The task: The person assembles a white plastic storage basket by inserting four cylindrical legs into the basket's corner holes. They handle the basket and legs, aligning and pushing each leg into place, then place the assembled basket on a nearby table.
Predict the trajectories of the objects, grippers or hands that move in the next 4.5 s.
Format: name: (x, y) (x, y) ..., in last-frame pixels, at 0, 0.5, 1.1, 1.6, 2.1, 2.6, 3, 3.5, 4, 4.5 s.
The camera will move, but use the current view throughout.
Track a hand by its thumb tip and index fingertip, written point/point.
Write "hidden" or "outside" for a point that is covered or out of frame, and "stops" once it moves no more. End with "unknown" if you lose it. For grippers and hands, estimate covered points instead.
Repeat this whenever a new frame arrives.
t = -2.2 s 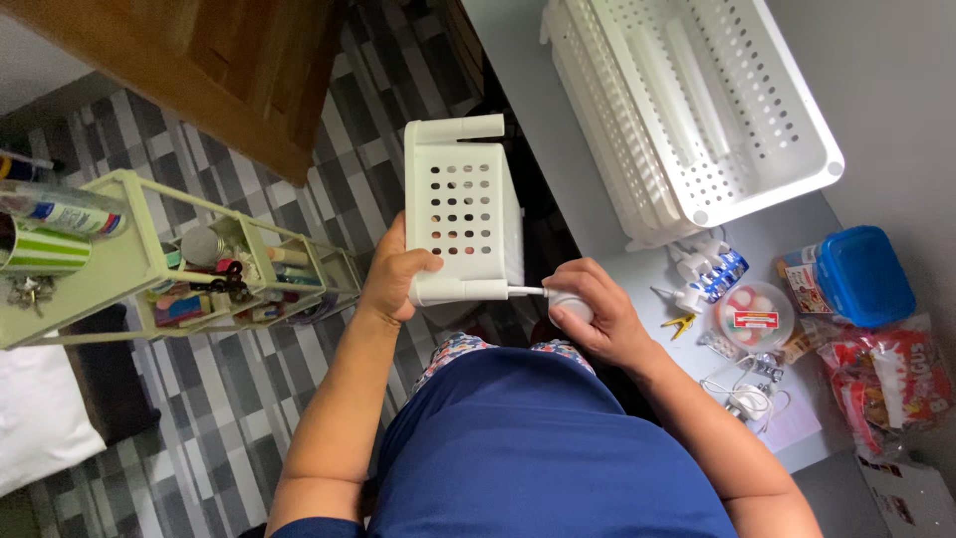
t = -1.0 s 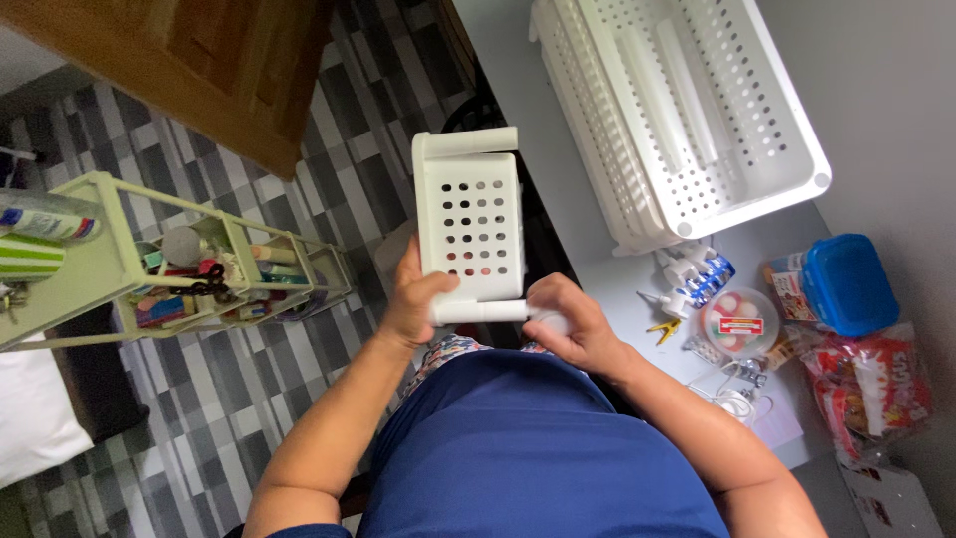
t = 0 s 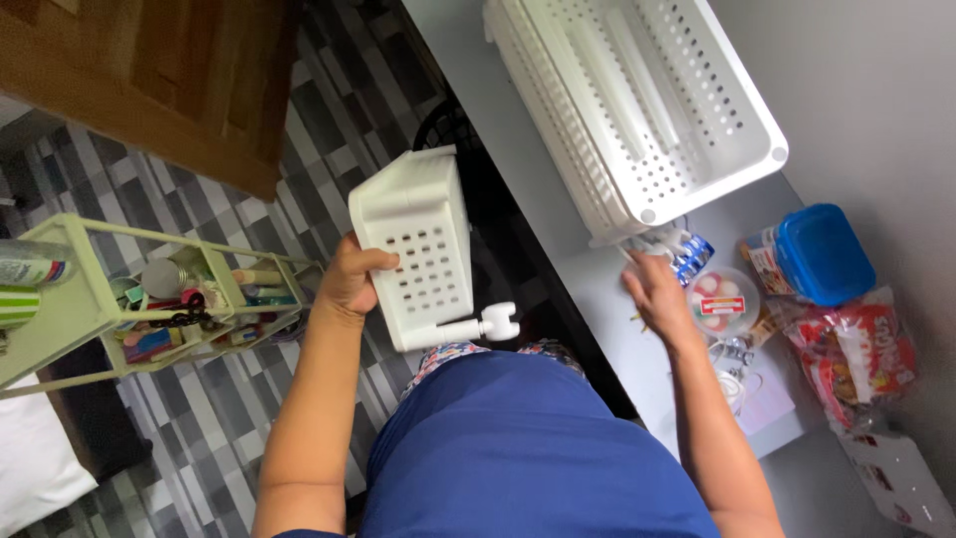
white perforated plastic basket: (414, 251) (416, 252) (405, 249) (432, 257) (385, 217) (391, 183) (450, 250) (446, 237) (431, 235) (425, 238)
white caster wheel: (499, 321) (482, 353) (485, 353) (504, 359) (487, 353) (496, 300) (501, 268) (506, 235) (484, 226) (482, 222)
white caster wheel: (645, 266) (501, 259) (502, 254) (498, 269) (487, 282) (479, 293) (478, 349) (510, 304) (502, 301) (492, 296)
white caster wheel: (656, 248) (656, 248) (656, 248) (656, 248) (656, 248) (656, 248) (656, 248) (638, 256) (534, 307) (517, 328)
left hand: (390, 261)/(402, 222) (377, 287)/(397, 246) (380, 298)/(398, 253) (411, 305)/(436, 261) (362, 215)/(398, 188) (406, 236)/(404, 206) (438, 247)/(444, 227) (430, 249)/(431, 236) (419, 257)/(421, 230) (414, 264)/(416, 238)
right hand: (625, 278)/(630, 255) (497, 265)/(491, 228) (499, 239)/(485, 237) (492, 245)/(473, 220) (456, 343)/(428, 311) (465, 276)/(465, 199) (508, 291)/(503, 243) (629, 277)/(637, 253) (531, 300)/(525, 289) (508, 322)/(509, 305)

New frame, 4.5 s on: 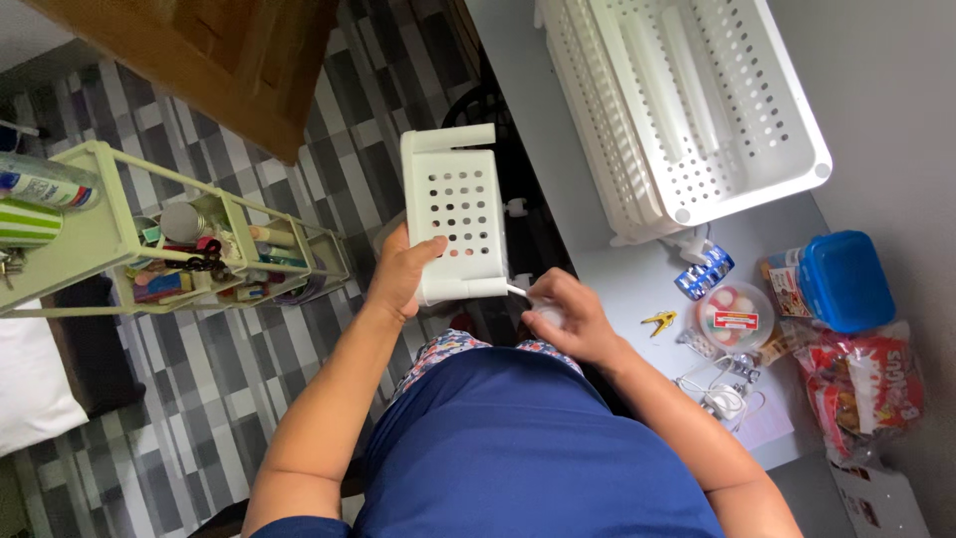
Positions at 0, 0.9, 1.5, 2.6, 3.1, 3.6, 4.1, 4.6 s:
white perforated plastic basket: (456, 217) (467, 239) (453, 247) (461, 254) (430, 205) (419, 211) (402, 237) (417, 249)
white caster wheel: (515, 208) (510, 188) (506, 176) (513, 161) (467, 120) hidden hidden hidden
white caster wheel: (520, 281) (510, 259) (504, 246) hidden hidden hidden hidden hidden
white caster wheel: (547, 314) (549, 305) (527, 307) (510, 348) (443, 322) (419, 333) hidden hidden
white caster wheel: (693, 248) (693, 248) (675, 254) (541, 238) (535, 226) (510, 296) hidden hidden
left hand: (442, 241)/(447, 216) (448, 194)/(463, 188) (440, 209)/(446, 198) (455, 238)/(463, 216) (454, 234)/(453, 208) (457, 288)/(436, 259) (402, 286)/(392, 277) (417, 287)/(406, 278)
right hand: (531, 310)/(534, 293) (527, 329)/(516, 298) (664, 268)/(672, 242) (521, 229)/(510, 201) (534, 168)/(533, 151) (499, 261)/(496, 237) (492, 274)/(490, 254) (487, 275)/(489, 261)

